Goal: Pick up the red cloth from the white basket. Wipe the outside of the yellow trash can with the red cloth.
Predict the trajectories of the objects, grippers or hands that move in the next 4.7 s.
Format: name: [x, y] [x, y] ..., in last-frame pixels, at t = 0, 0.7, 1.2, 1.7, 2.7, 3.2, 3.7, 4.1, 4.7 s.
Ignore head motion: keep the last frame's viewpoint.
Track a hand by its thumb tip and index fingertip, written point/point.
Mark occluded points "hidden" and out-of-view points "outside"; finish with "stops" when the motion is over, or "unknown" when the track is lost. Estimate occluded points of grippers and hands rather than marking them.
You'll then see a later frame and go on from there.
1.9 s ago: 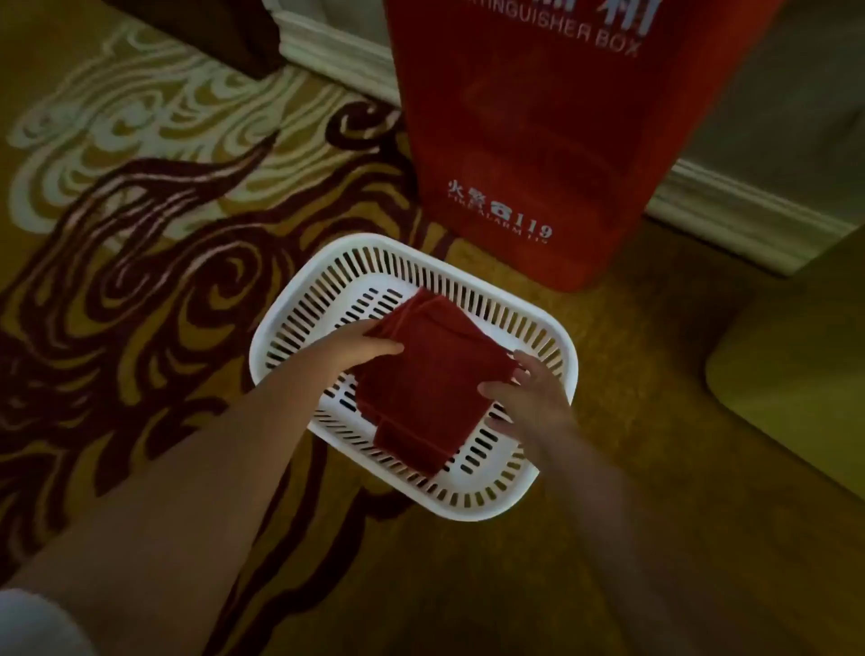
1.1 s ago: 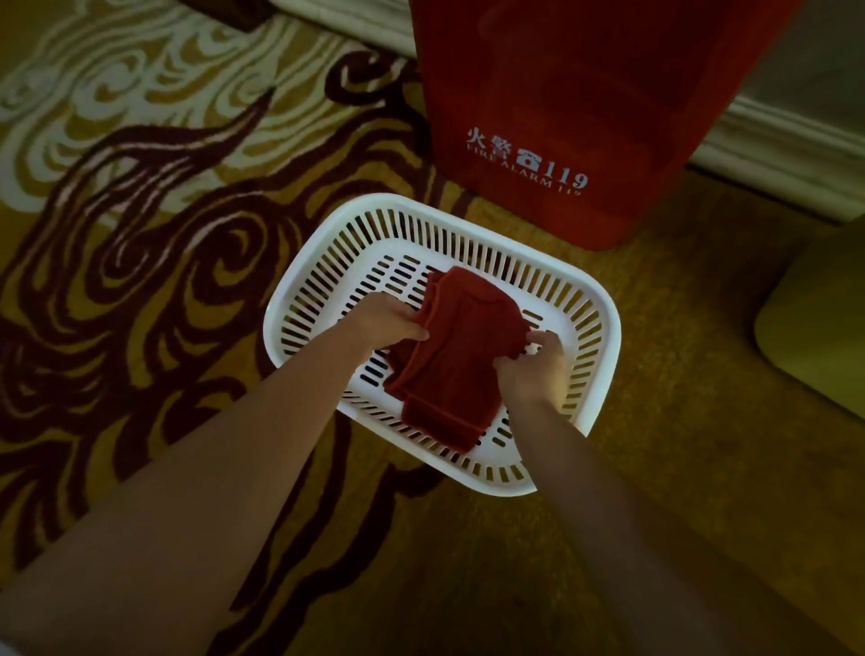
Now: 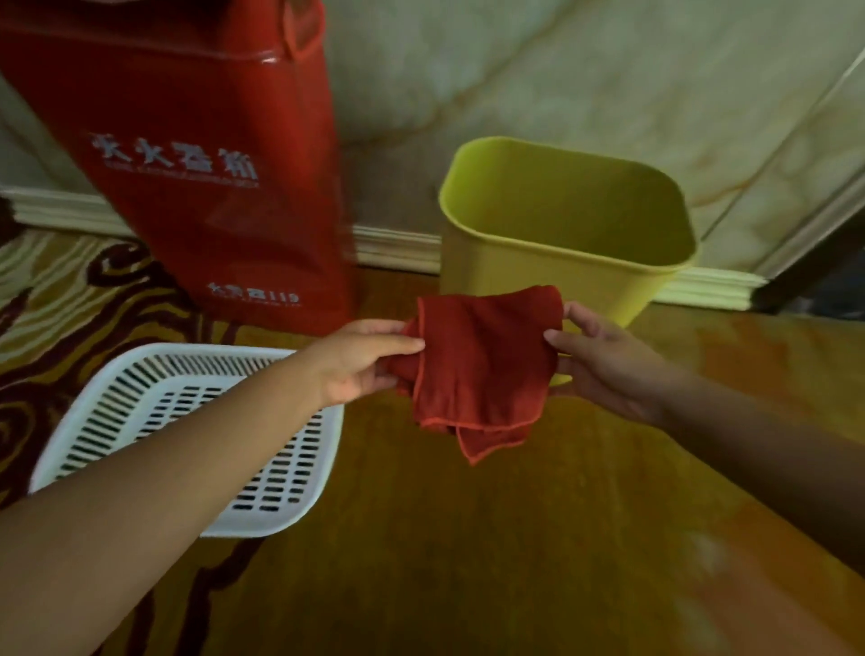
red cloth: [484, 365] [586, 381] [679, 385] [713, 332] [600, 281] [612, 282] [610, 346] [615, 321] [643, 290]
yellow trash can: [561, 250] [507, 262] [499, 317] [488, 316] [468, 322] [464, 323] [471, 302] [462, 331] [488, 304]
left hand: [422, 350]/[432, 336] [530, 252]/[543, 240] [584, 239]/[590, 217] [543, 241]/[569, 230] [519, 225]/[549, 224] [527, 226]/[553, 219] [530, 227]/[561, 216] [470, 259]/[508, 226] [556, 220]/[573, 202]
right hand: [538, 335]/[542, 324] [629, 352]/[629, 340] [725, 344]/[724, 328] [763, 278]/[750, 260] [562, 290]/[585, 212] [553, 253]/[587, 205] [562, 330]/[586, 285] [601, 269]/[614, 250] [629, 256]/[642, 221]

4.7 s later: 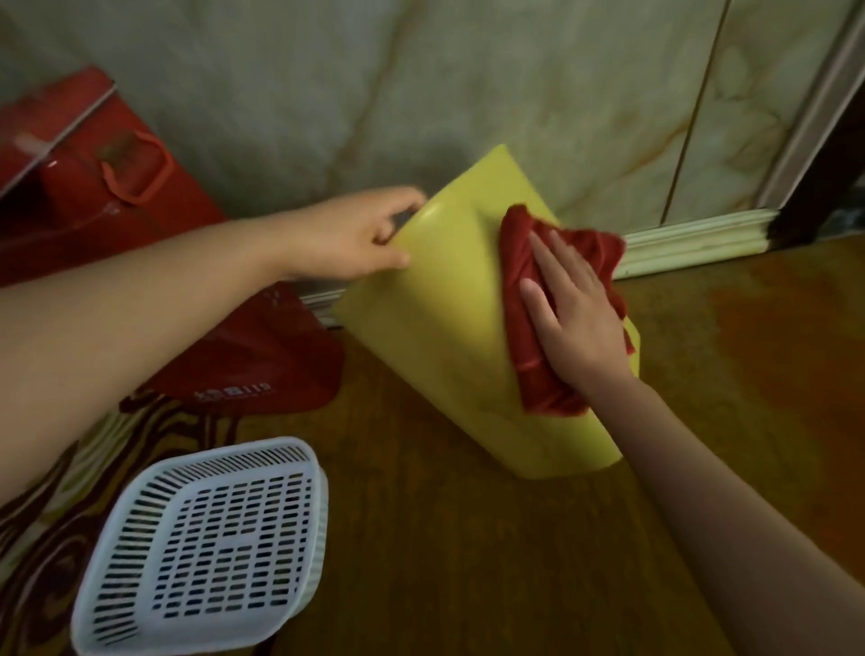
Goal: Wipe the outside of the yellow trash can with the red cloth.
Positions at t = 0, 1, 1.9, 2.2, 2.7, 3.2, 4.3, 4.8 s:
red cloth: [557, 306] [716, 318] [611, 226] [672, 306] [569, 280] [545, 372] [644, 281] [679, 350]
yellow trash can: [480, 325] [589, 263] [532, 278] [531, 274] [460, 331] [435, 325] [531, 300] [582, 278]
left hand: [416, 271]/[436, 243] [579, 217]/[588, 216] [545, 162]/[553, 161] [568, 178]/[559, 197] [504, 228]/[488, 240] [444, 230]/[454, 236] [626, 175]/[628, 183] [567, 251]/[518, 260]
right hand: [523, 276]/[535, 229] [700, 280]/[731, 247] [571, 214]/[595, 154] [705, 289]/[693, 269] [532, 288]/[556, 235] [472, 391]/[494, 329] [610, 297]/[667, 245] [687, 320]/[704, 298]

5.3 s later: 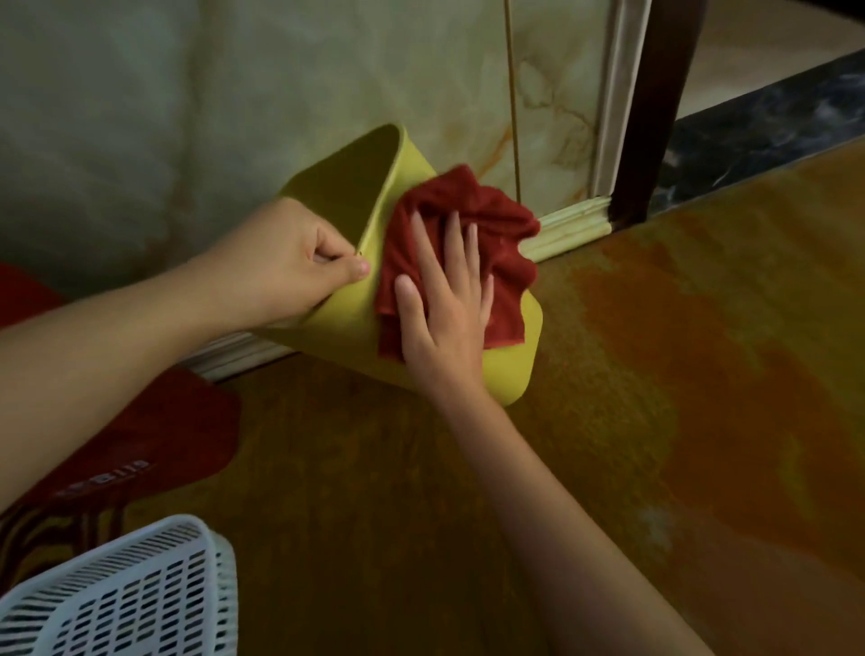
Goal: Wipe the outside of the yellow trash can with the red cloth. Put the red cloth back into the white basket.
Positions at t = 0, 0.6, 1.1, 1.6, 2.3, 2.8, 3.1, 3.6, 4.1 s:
red cloth: [456, 264] [422, 369] [431, 417] [425, 465] [407, 478] [299, 525] [223, 569] outside outside
yellow trash can: [395, 271] [339, 313] [349, 315] [336, 310] [350, 322] stops
left hand: [373, 262]/[316, 293] [389, 244]/[371, 272] [443, 264]/[431, 258] [466, 255]/[440, 257] [317, 352]/[337, 346] [292, 506]/[295, 476] [195, 552]/[204, 520] outside outside
right hand: [400, 273]/[419, 211] [402, 368]/[434, 317] [437, 402]/[469, 362] [428, 436]/[434, 415] [420, 445]/[423, 425] [304, 512]/[294, 463] [295, 519]/[299, 453] [158, 591]/[124, 576] [100, 593]/[83, 571]

